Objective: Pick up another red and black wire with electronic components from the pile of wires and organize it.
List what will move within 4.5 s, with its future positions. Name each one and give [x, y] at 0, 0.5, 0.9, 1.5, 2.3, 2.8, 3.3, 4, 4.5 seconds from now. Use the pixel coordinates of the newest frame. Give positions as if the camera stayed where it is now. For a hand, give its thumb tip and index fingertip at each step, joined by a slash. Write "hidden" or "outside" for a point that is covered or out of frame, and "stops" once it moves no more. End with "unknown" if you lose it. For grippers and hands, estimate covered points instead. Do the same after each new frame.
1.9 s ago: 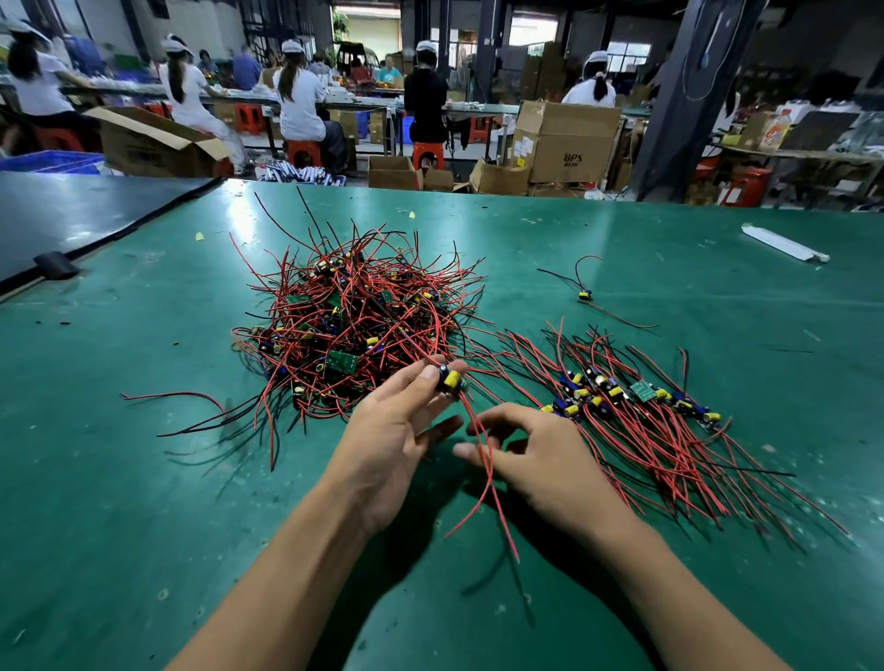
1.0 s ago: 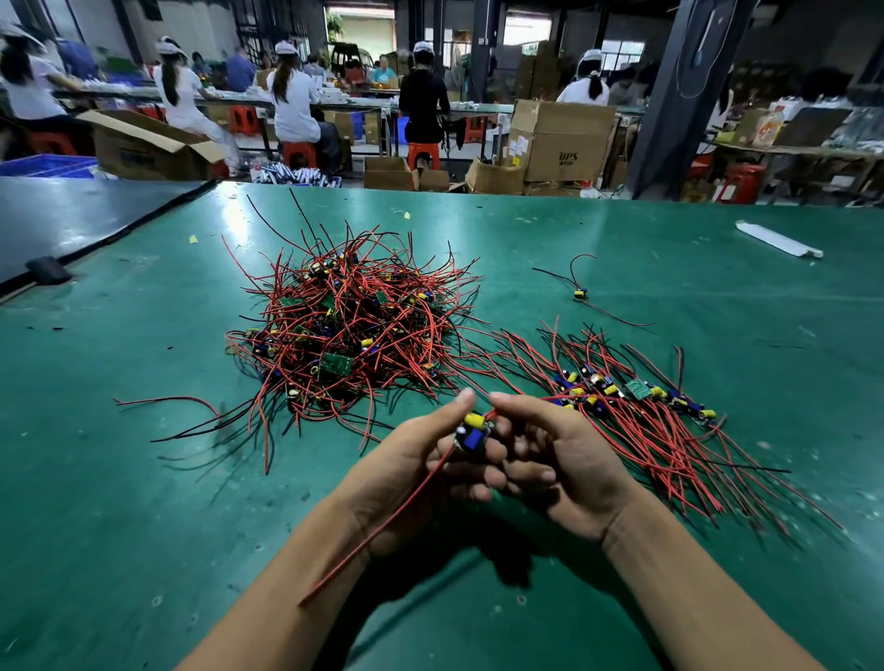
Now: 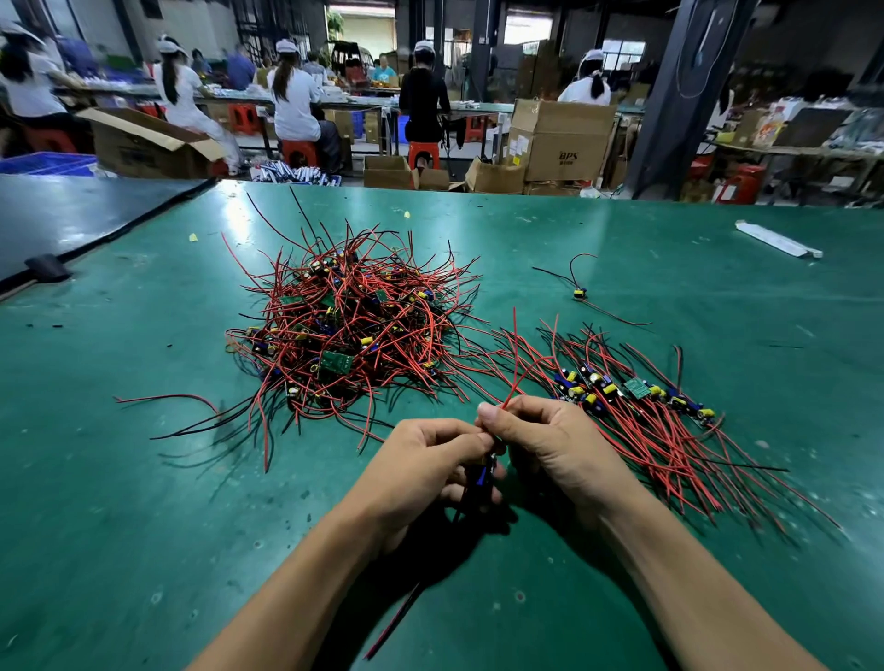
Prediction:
red and black wire with yellow-blue circuit board: [481, 473] [479, 494] [480, 497] [470, 495] [463, 485] [466, 492] [452, 442] [510, 400] [548, 400]
left hand: [491, 442]/[502, 452] [502, 468]/[505, 482] [501, 437]/[510, 449] [499, 454]/[495, 462] [494, 452]/[493, 459] [502, 459]/[499, 467] [397, 357]/[458, 386] [424, 374]/[460, 387] [408, 397]/[401, 383]
right hand: [473, 412]/[477, 434] [498, 384]/[498, 421] [493, 383]/[497, 423] [512, 374]/[510, 410] [505, 377]/[491, 415] [543, 366]/[542, 406] [554, 345]/[499, 392] [499, 400]/[507, 385] [465, 435]/[468, 419]

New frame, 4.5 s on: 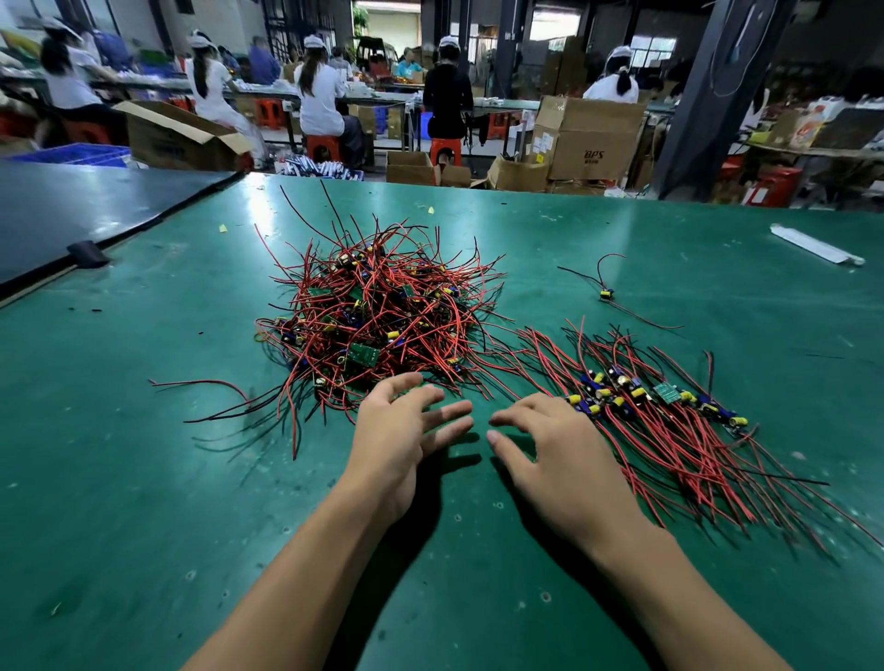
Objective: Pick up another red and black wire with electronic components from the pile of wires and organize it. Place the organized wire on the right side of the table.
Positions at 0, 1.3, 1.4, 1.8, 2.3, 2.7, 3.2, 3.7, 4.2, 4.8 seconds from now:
red and black wire with green circuit board: [363, 354] [371, 358] [378, 362] [502, 429] [500, 402] [497, 440] [504, 465] [498, 477] [500, 473] [491, 479]
left hand: [435, 391]/[428, 378] [399, 370]/[394, 371] [401, 350]/[396, 355] [518, 443]/[523, 412] [465, 399]/[466, 372] [521, 439]/[510, 427] [512, 433]/[521, 442] [514, 439]/[508, 452] [516, 437]/[517, 456] [514, 439]/[507, 455]
right hand: [491, 432]/[494, 416] [501, 425]/[500, 422] [500, 427]/[500, 423] [505, 392]/[484, 408] [515, 401]/[512, 390] [518, 394]/[501, 399] [500, 403]/[493, 408] [525, 377]/[501, 408] [510, 382]/[484, 420] [577, 355]/[519, 375]

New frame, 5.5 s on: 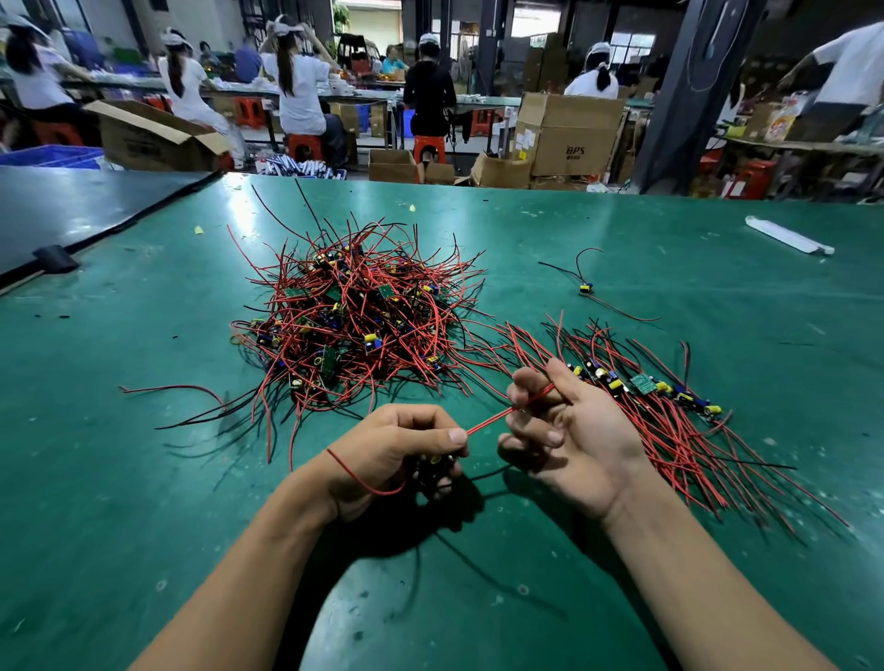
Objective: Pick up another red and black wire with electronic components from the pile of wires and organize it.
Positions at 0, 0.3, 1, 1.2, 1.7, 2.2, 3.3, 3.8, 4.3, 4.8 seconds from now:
red and black wire with green circuit board: [435, 468] [436, 454] [467, 398] [460, 386] [463, 380] [516, 389] [482, 478] [459, 475] [451, 467] [459, 472]
left hand: [467, 445]/[461, 454] [460, 419]/[458, 428] [441, 377]/[444, 386] [437, 374]/[438, 382] [438, 368]/[437, 372] [488, 410]/[497, 388] [508, 445]/[507, 451] [503, 452]/[501, 454] [495, 441]/[493, 444] [492, 436]/[495, 443]
right hand: [544, 356]/[513, 374] [552, 343]/[480, 366] [494, 373]/[469, 381] [490, 379]/[473, 373] [501, 370]/[492, 379] [535, 352]/[527, 380] [480, 401]/[512, 415] [468, 405]/[440, 417] [537, 350]/[480, 372] [474, 387]/[449, 417]

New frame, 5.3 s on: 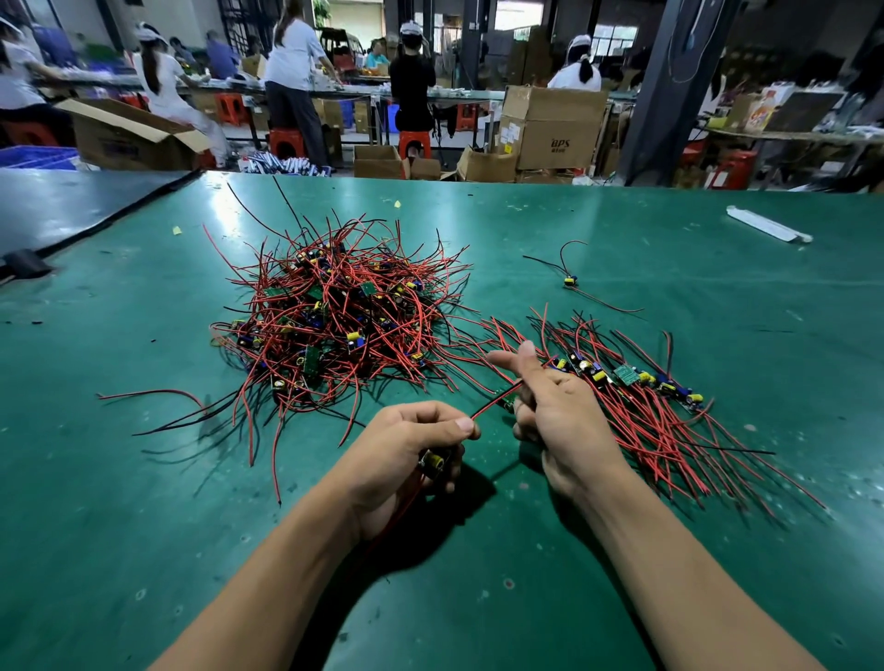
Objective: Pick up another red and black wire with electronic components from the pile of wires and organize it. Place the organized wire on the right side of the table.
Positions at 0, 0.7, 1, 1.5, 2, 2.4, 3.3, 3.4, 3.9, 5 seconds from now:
red and black wire with green circuit board: [434, 463] [413, 462] [418, 468] [428, 468] [438, 445] [454, 410] [512, 400] stops
red and black wire with yellow-blue circuit board: hidden hidden hidden hidden hidden hidden [419, 363] [419, 363] [419, 361] [410, 315]
left hand: [475, 429]/[475, 438] [456, 432]/[458, 440] [465, 437]/[465, 442] [468, 438]/[472, 448] [450, 390]/[464, 415] [395, 354]/[444, 366] [405, 397]/[413, 384] [402, 395]/[407, 380] [407, 395]/[418, 383] [420, 386]/[439, 392]
right hand: [522, 342]/[482, 362] [513, 350]/[480, 371] [447, 392]/[431, 410] [541, 344]/[501, 361] [559, 331]/[498, 361] [435, 427]/[442, 392] [427, 394]/[420, 371] [426, 370]/[423, 351] [403, 369]/[409, 350] [420, 290]/[426, 293]

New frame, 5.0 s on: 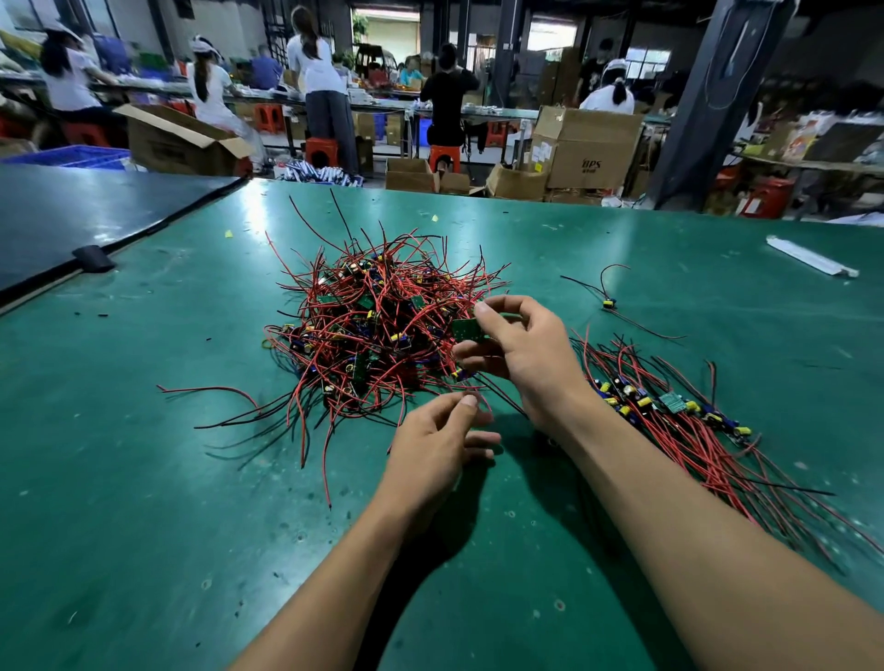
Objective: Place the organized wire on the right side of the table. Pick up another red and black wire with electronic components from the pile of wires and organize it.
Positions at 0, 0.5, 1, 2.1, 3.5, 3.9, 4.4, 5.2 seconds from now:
red and black wire with yellow-blue circuit board: [467, 331] [466, 405] [438, 406] [475, 436] [489, 442] [477, 440] [491, 457] [496, 483]
red wire with small blue-yellow component: hidden hidden [469, 407] hidden [509, 398] [517, 359] [550, 375] [550, 375]
bundle of straightened red and black wires: [670, 425] [670, 425] [670, 425] [711, 431] stops
left hand: [470, 400]/[487, 407] [451, 393]/[469, 393] [434, 389]/[436, 386] [480, 414]/[485, 413] [499, 418]/[505, 409] [487, 412]/[489, 407] [503, 424]/[507, 435] [523, 457]/[526, 470]
right hand: [476, 307]/[482, 310] [467, 402]/[469, 370] [535, 421]/[537, 421] [582, 378]/[599, 374] [547, 366]/[558, 389] [517, 416]/[508, 372] [491, 401]/[476, 422] [488, 425]/[480, 423]

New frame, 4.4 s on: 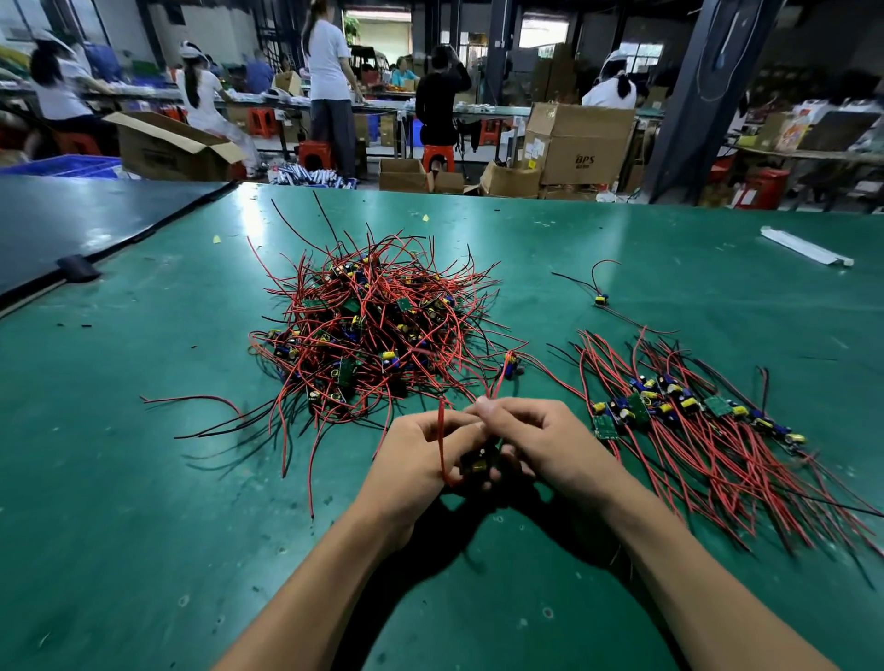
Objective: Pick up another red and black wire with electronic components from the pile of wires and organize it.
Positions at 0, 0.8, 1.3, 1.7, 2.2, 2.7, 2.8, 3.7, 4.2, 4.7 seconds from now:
red and black wire with yellow-blue circuit board: [477, 461] [480, 488] [479, 483] [472, 483] [463, 487] [467, 486] [464, 488] [467, 499] [436, 420] [482, 388]
left hand: [489, 426]/[494, 437] [508, 459]/[511, 473] [508, 453]/[511, 469] [498, 437]/[501, 459] [503, 443]/[507, 463] [498, 440]/[508, 456] [498, 440]/[505, 460] [511, 452]/[515, 474] [413, 378]/[418, 392] [452, 389]/[457, 384]
right hand: [475, 404]/[462, 424] [472, 428]/[465, 426] [508, 378]/[505, 406] [494, 383]/[480, 410] [508, 372]/[504, 394] [497, 380]/[485, 409] [474, 410]/[468, 418] [542, 363]/[540, 390] [451, 460]/[466, 436] [498, 375]/[486, 419]

